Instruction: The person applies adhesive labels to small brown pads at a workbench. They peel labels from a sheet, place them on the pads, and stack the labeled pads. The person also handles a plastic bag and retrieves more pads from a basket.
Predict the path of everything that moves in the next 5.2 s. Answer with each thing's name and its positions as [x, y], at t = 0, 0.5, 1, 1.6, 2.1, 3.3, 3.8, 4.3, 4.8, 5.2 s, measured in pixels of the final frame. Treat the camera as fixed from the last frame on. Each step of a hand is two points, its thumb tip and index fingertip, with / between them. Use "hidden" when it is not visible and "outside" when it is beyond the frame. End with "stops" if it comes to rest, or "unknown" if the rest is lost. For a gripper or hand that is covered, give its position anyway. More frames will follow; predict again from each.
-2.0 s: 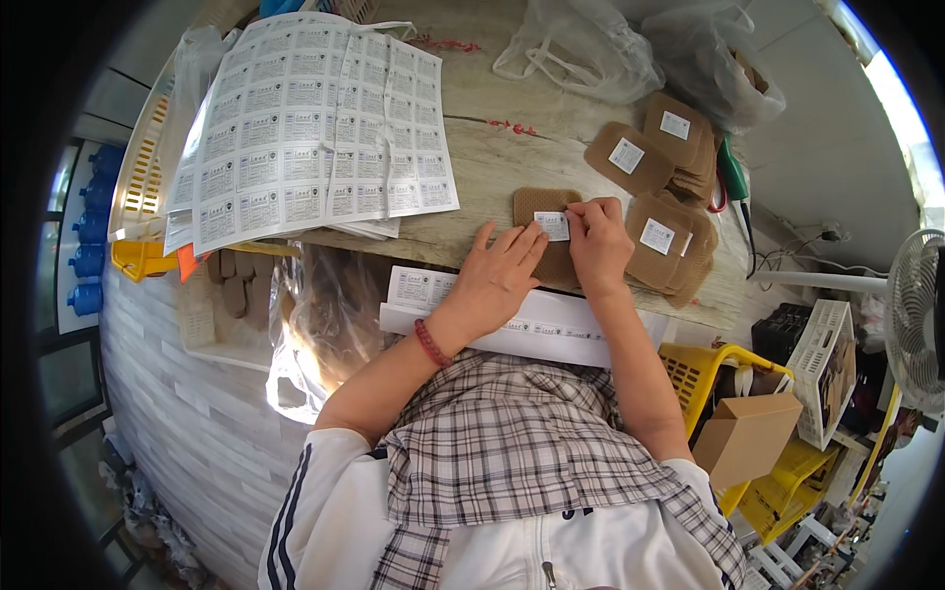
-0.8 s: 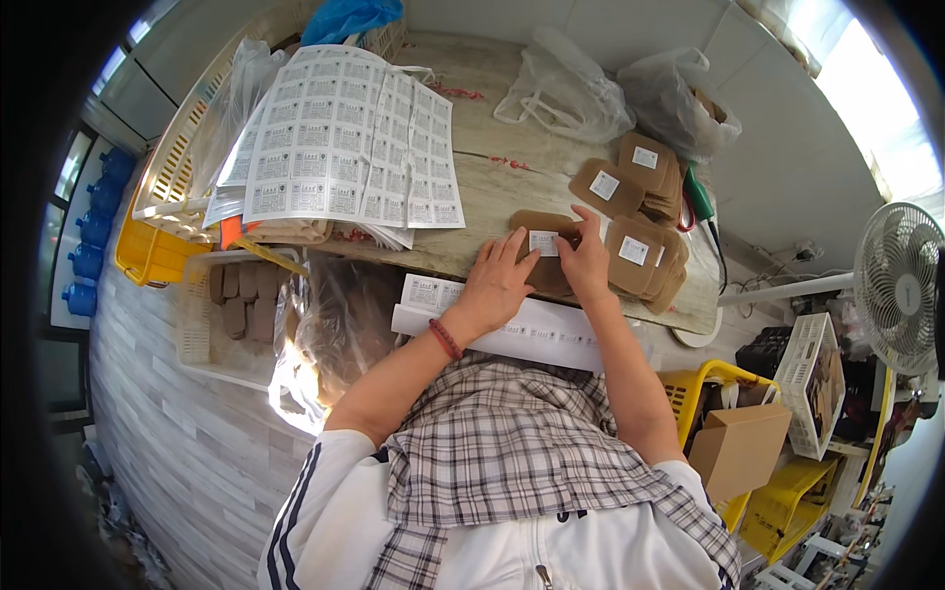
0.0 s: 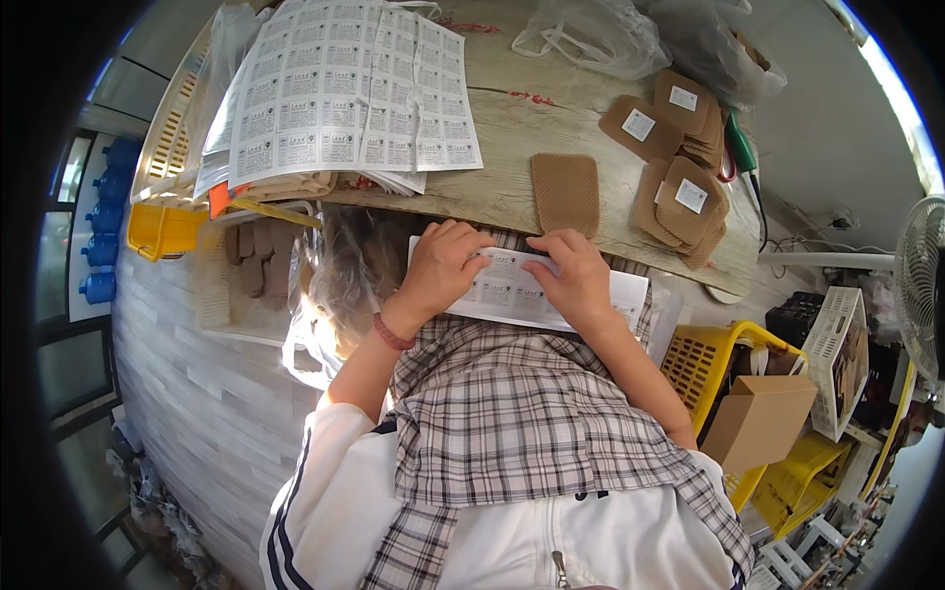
brown pad: [565, 195] [565, 195] [565, 195] [565, 195] [565, 195] [565, 195] [565, 195] [565, 198] [667, 193] [664, 190]
small white label: hidden [504, 258] [564, 228] [568, 195] [567, 191] [567, 195] [568, 193] [566, 189] [670, 186] [665, 186]
left hand: [485, 260]/[489, 242] [488, 256]/[493, 244] [478, 249]/[488, 238] [534, 239]/[550, 215] [551, 241]/[562, 191] [548, 241]/[560, 207] [549, 243]/[563, 207] [546, 237]/[561, 188] [519, 238]/[525, 211] [456, 266]/[459, 251]
right hand: [532, 262]/[535, 244] [525, 266]/[519, 256] [582, 219]/[583, 222] [584, 184]/[587, 185] [582, 183]/[587, 182] [580, 181]/[584, 174] [587, 174]/[586, 171] [587, 177]/[591, 170] [697, 178]/[711, 161] [493, 268]/[491, 253]

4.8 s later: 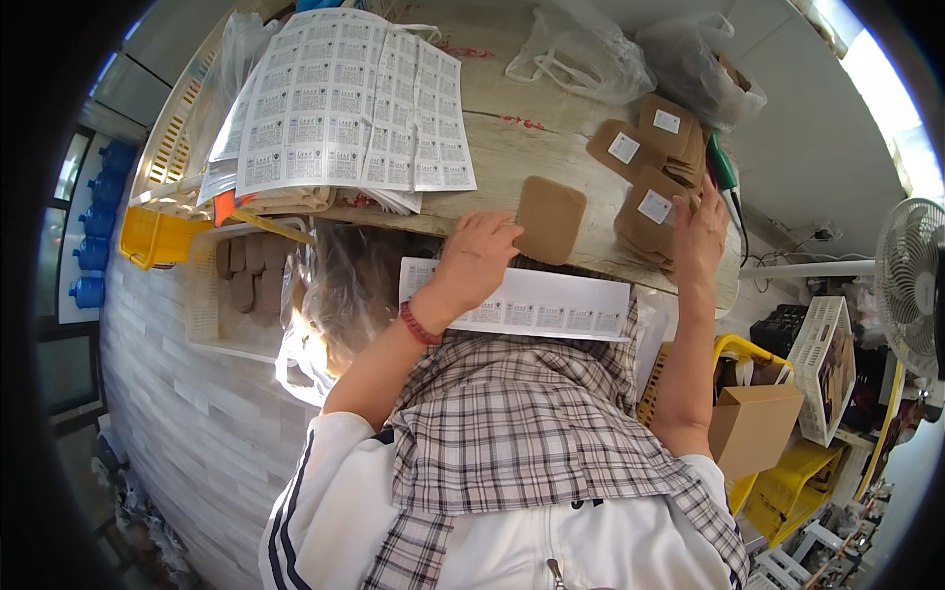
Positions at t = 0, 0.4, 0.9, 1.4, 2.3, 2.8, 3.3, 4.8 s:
brown pad: [549, 220] [549, 220] [549, 220] [549, 220] [549, 220] [549, 220] [549, 220] [576, 213]
small white label: hidden hidden [468, 282] [466, 292] [497, 307] [558, 225] [553, 224] [579, 213]
long white label strip: [515, 299] [514, 308] [514, 310] [517, 314] [527, 321] [526, 306] stops
left hand: [511, 257]/[517, 230] [451, 283]/[454, 268] [458, 278]/[460, 272] [425, 263]/[426, 263] [433, 300]/[451, 275] [524, 258]/[538, 236] [525, 257]/[537, 237] [523, 256]/[538, 217]
right hand: [681, 199]/[695, 182] [486, 285]/[484, 270] [487, 285]/[481, 279] [485, 299]/[488, 295] [520, 278]/[525, 277] [573, 215]/[576, 214] [571, 213]/[575, 213] [610, 208]/[619, 199]

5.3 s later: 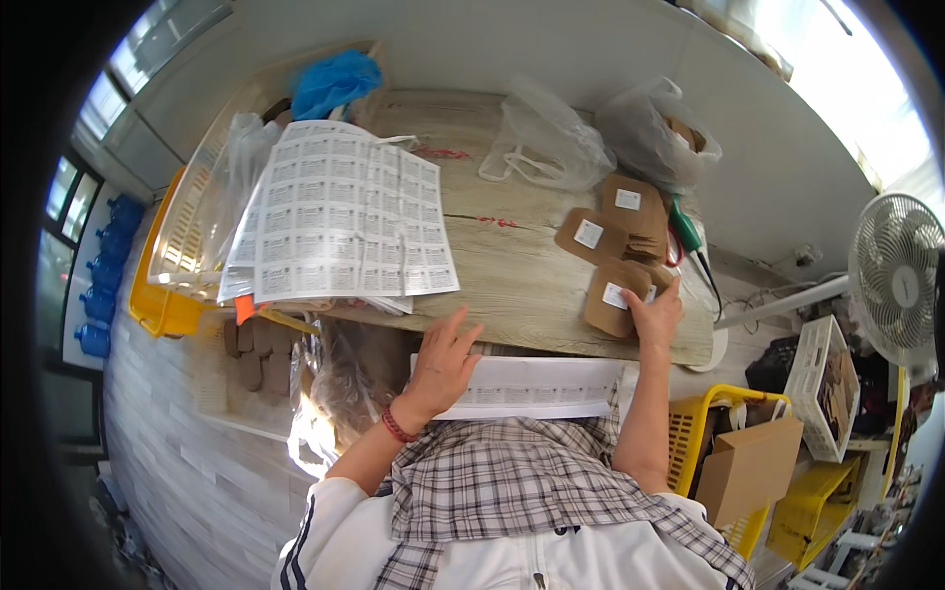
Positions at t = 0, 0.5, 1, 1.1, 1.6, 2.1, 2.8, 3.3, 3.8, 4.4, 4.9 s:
brown pad: [614, 298] [639, 250] [606, 224] [592, 228] stops
stack of labeled brown pads: [638, 292] [655, 239] [625, 213] [615, 220] stops
small white label: [617, 296] [639, 246] [602, 222] stops
stack of plain brown pads: hidden hidden hidden hidden hidden hidden hidden [367, 441] [338, 437] [430, 329] [518, 266]
left hand: [477, 358]/[482, 328] [430, 343]/[431, 318] [360, 346]/[358, 344] [356, 372]/[356, 370] [339, 439]/[341, 433] [392, 394]/[389, 387] [404, 393]/[404, 387] [369, 414]/[367, 409] [315, 419]/[312, 414] [396, 301]/[394, 274] [493, 229]/[505, 210]
right hand: [626, 295]/[680, 280] [649, 240]/[688, 202] [617, 208]/[650, 177] [594, 229]/[611, 196] [579, 267]/[574, 254] [586, 265]/[581, 256] [586, 266]/[582, 257] [581, 265]/[577, 258] [579, 263]/[576, 257] [567, 262]/[548, 268] [563, 253]/[505, 271]

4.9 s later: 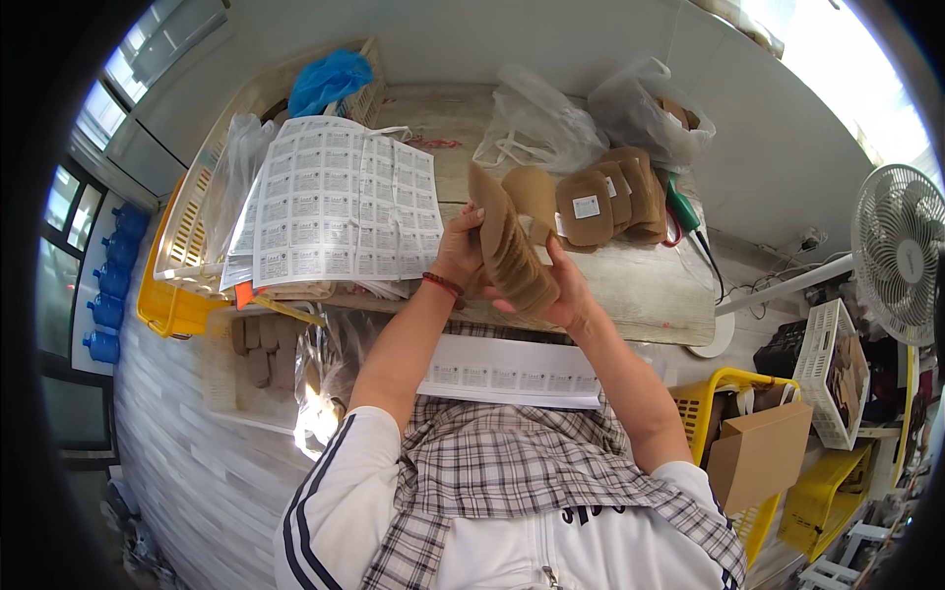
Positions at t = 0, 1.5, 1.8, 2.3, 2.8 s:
stack of plain brown pads: [509, 248] [506, 272] [498, 227] [477, 247] [513, 288]
brown pad: hidden [565, 268] [554, 263] [542, 216] [543, 169]
brown pad: [530, 195] [524, 209] [527, 210] [531, 212] [550, 178]
left hand: [482, 212]/[494, 193] [505, 289]/[496, 238] [497, 223]/[507, 193] [459, 236]/[464, 226] [501, 277]/[496, 264]
right hand: [554, 232]/[497, 254] [499, 297]/[534, 230] [563, 277]/[584, 254] [549, 215]/[558, 204] [557, 174]/[561, 160]

